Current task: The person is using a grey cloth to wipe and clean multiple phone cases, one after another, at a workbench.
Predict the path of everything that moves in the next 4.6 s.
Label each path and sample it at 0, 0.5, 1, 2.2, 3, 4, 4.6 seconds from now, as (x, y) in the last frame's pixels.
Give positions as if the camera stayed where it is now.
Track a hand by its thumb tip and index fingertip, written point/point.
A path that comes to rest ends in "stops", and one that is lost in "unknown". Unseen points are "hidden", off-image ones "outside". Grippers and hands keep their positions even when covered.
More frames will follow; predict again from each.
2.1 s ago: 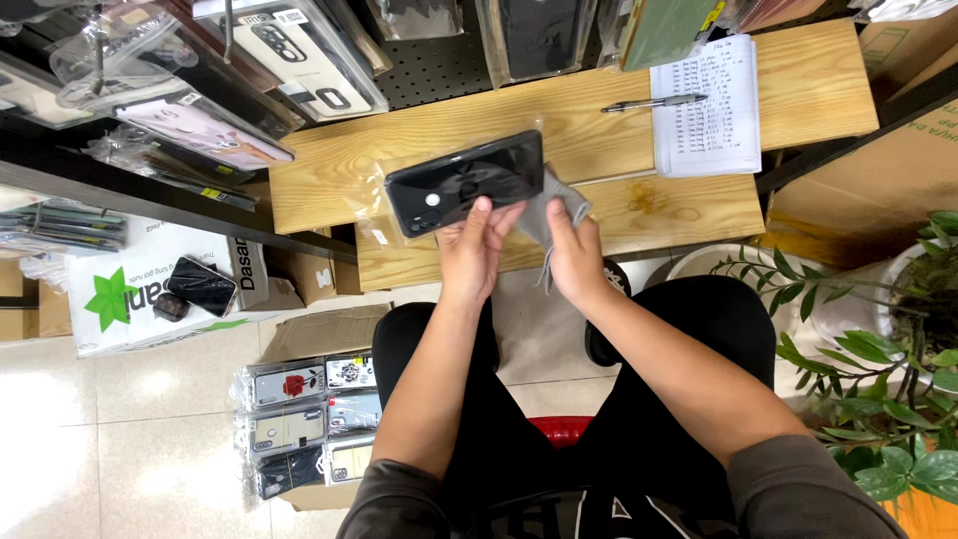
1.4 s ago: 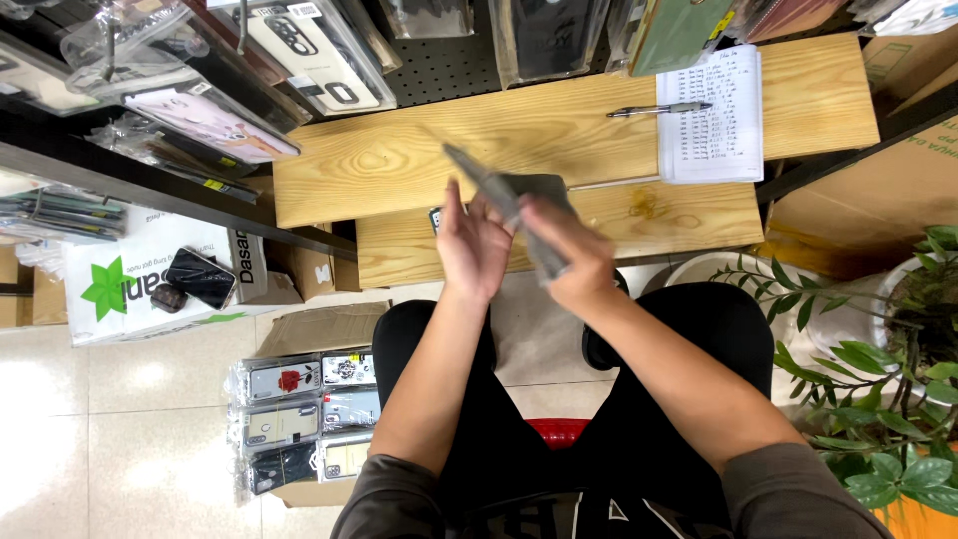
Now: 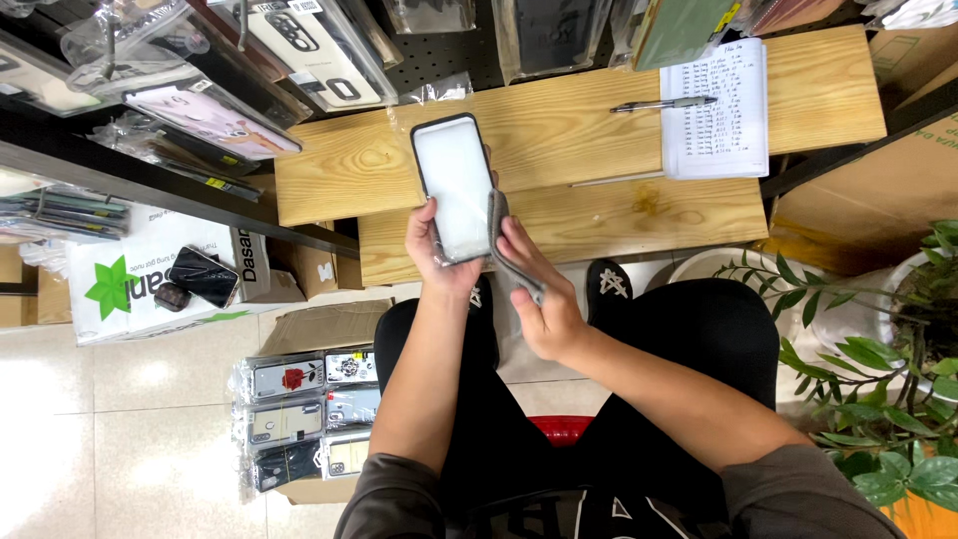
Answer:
grey cloth: (506, 247) (581, 166) (524, 234) (596, 164) (549, 189) (549, 183) (523, 212)
black phone case in plastic sleeve: (455, 189) (536, 221) (477, 189) (540, 222) (529, 238) stops
left hand: (435, 194)/(459, 160) (510, 230)/(528, 208) (445, 194)/(461, 163) (521, 235)/(513, 156) (493, 219)/(516, 173) (527, 226)/(528, 198) (538, 230)/(540, 195)
right hand: (515, 288)/(498, 240) (595, 193)/(572, 144) (487, 322)/(468, 265) (610, 177)/(591, 172) (522, 244)/(512, 191) (550, 223)/(530, 193) (501, 270)/(485, 220)

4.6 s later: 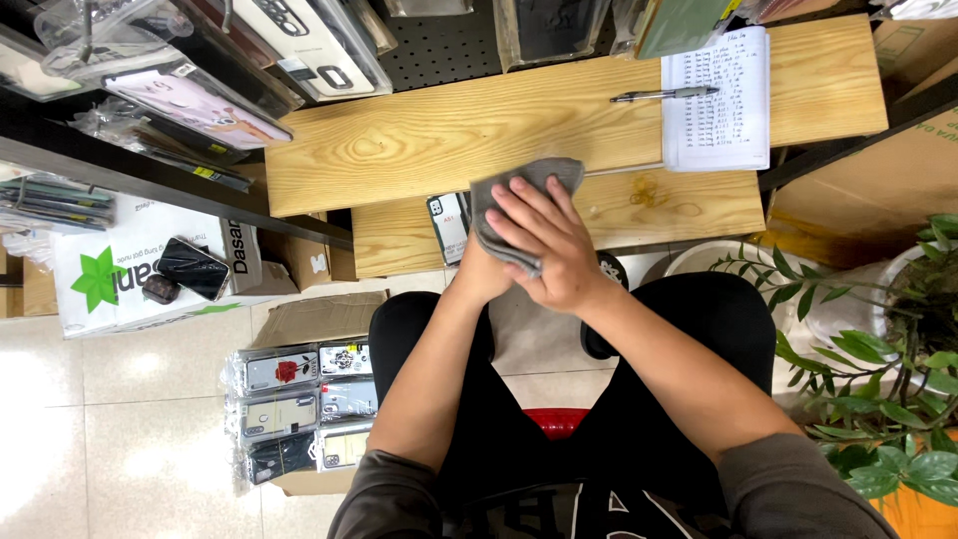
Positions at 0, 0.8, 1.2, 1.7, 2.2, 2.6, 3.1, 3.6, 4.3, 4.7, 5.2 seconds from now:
grey cloth: (522, 207) (550, 206) (610, 154) (562, 168) (532, 208) (545, 191) (601, 169) (528, 208) (600, 157) (537, 196) (587, 167)
black phone case in plastic sleeve: (527, 240) (531, 237) (513, 239) (522, 247) (517, 293) (528, 279) (530, 270) (522, 295) (527, 264) (522, 270) (534, 281)
left hand: (537, 225)/(539, 189) (541, 242)/(555, 209) (515, 218)/(515, 172) (527, 231)/(503, 156) (530, 252)/(538, 212) (535, 260)/(533, 188) (537, 253)/(528, 167) (544, 261)/(552, 202) (496, 202)/(531, 167) (494, 211)/(524, 172) (510, 202)/(550, 186)
right hand: (499, 266)/(483, 215) (568, 196)/(546, 167) (679, 124)/(616, 112) (567, 220)/(563, 159) (498, 274)/(476, 227) (548, 210)/(533, 173) (619, 156)/(617, 161) (508, 248)/(486, 203) (628, 150)/(620, 153) (539, 229)/(538, 167) (621, 151)/(607, 166)

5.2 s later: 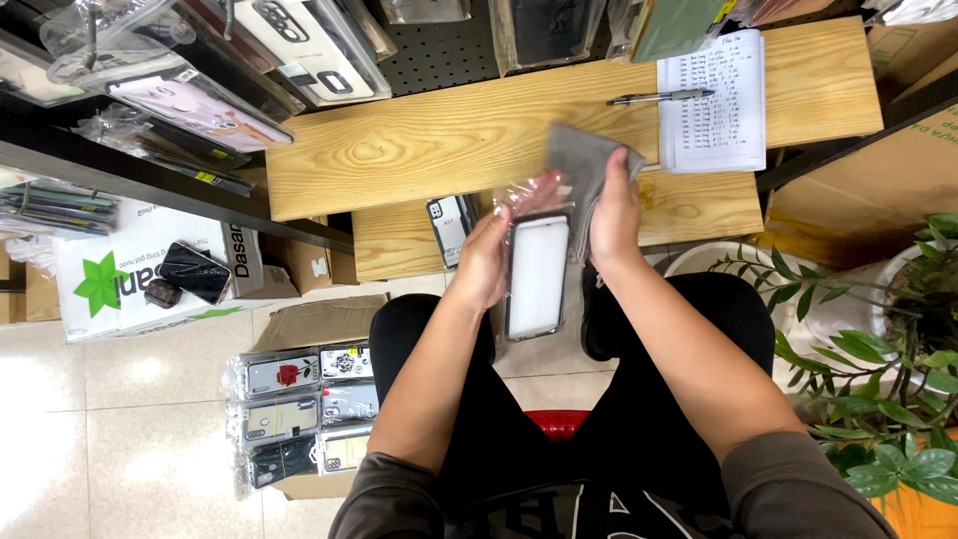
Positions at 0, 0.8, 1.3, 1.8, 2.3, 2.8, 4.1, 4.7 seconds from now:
grey cloth: (587, 165) (559, 192) (583, 163) (542, 200) (569, 182) (494, 258) (559, 227) (500, 228)
black phone case in plastic sleeve: (536, 277) (547, 292) (535, 278) (529, 280) (502, 238) (477, 230) (486, 180) (482, 169)
left hand: (510, 198)/(550, 182) (541, 240)/(565, 214) (522, 199)/(545, 187) (529, 234)/(551, 210) (457, 181)/(458, 150) (450, 178)/(459, 164) (481, 195)/(468, 135) (450, 183)/(483, 168)
right hand: (620, 148)/(607, 163) (565, 190)/(544, 150) (574, 213)/(563, 164) (541, 203)/(524, 168) (600, 182)/(584, 182) (502, 302)/(476, 260) (558, 178)/(567, 198) (472, 288)/(455, 242)

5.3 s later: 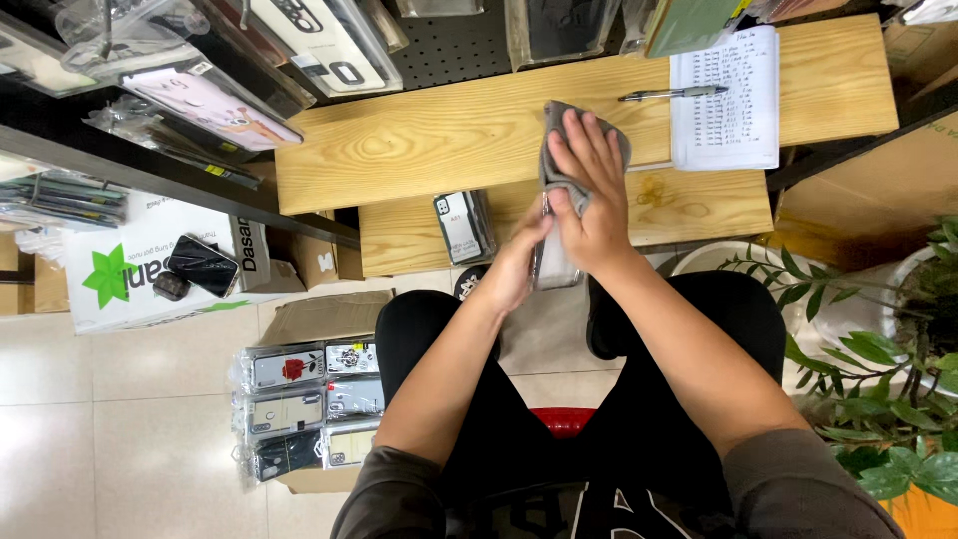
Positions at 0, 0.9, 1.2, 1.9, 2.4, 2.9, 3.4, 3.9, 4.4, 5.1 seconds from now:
grey cloth: (581, 157) (513, 217) (565, 172) (583, 165) (518, 246) (665, 171) (672, 167) (663, 151) (662, 146) (662, 135)
black phone case in plastic sleeve: (555, 240) (508, 205) (544, 246) (509, 177) (484, 173) (511, 148) (523, 153) stops
left hand: (552, 206)/(556, 182) (505, 192)/(478, 150) (550, 195)/(551, 161) (490, 186)/(468, 162) (464, 174)/(453, 164) (499, 131)/(478, 117) (533, 175)/(507, 131) (529, 214)/(532, 142) (412, 193)/(419, 211) (476, 253)/(433, 227)
right hand: (552, 189)/(551, 134) (512, 265)/(494, 225) (570, 213)/(549, 166) (589, 212)/(570, 165) (521, 297)/(496, 258) (740, 121)/(705, 127) (751, 117)/(712, 121) (732, 95)/(696, 103) (734, 104)/(699, 102) (726, 72)/(697, 85)

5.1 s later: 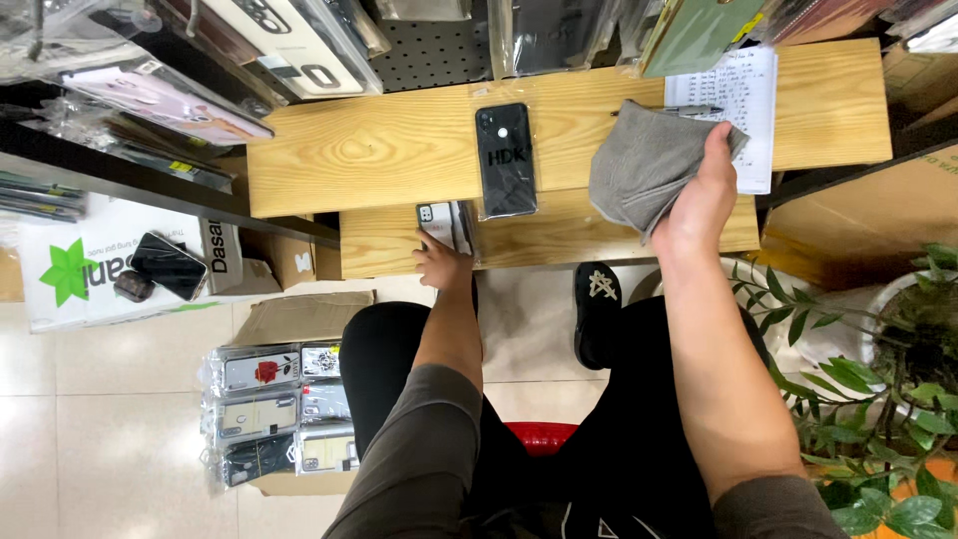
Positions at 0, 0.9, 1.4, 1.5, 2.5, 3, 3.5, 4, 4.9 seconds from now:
grey cloth: (653, 165) (651, 229) (626, 330) (635, 364) (535, 527) (551, 514) (525, 509) (509, 517) (578, 529)
green-edged A51 phone case in plastic sleeve: (440, 231) outside outside outside outside hidden outside hidden hidden
left hand: (460, 262)/(416, 233) (555, 359)/(543, 322) (519, 452)/(501, 366) (522, 461)/(498, 367) (466, 467)/(500, 405) (412, 433)/(417, 366) (507, 462)/(516, 411) (422, 474)/(471, 421) (431, 477)/(407, 421)
right hand: (721, 107)/(691, 114) (701, 214)/(666, 205) (689, 321)/(643, 291) (692, 364)/(656, 326) outside (575, 519)/(548, 492) outside/(470, 512) outside (604, 527)/(579, 489)

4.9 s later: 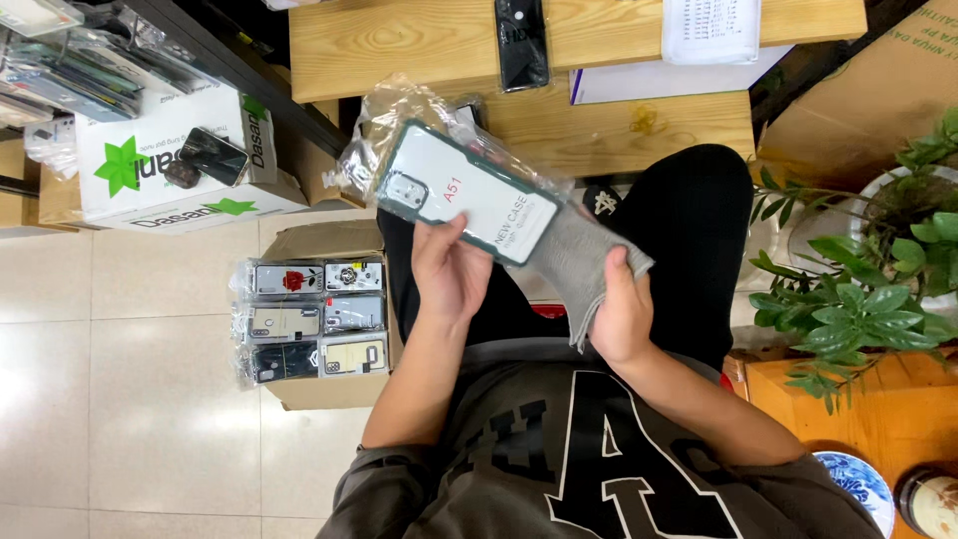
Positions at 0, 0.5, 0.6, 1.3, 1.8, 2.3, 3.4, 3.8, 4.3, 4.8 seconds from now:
grey cloth: (587, 264) (589, 268) (582, 275) (588, 271) (635, 239) (566, 268) (588, 215) (611, 207) (561, 239) (605, 241)
green-edged A51 phone case in plastic sleeve: (467, 193) (478, 222) (472, 218) (487, 226) (492, 215) (478, 208) (510, 256) (519, 248) (504, 267) (483, 225)
left hand: (462, 218)/(442, 173) (497, 258)/(497, 229) (492, 251)/(494, 224) (505, 250)/(507, 227) (492, 237)/(501, 225) (486, 241)/(487, 229) (528, 270)/(514, 246) (531, 250)/(527, 249) (521, 266)/(520, 257) (467, 223)/(470, 215)
right hand: (608, 247)/(587, 236) (602, 299)/(586, 225) (583, 307)/(574, 238) (595, 291)/(587, 231) (673, 282)/(633, 193) (591, 337)/(544, 268) (587, 238)/(571, 190) (611, 278)/(586, 212) (566, 277)/(540, 213) (628, 213)/(606, 211)

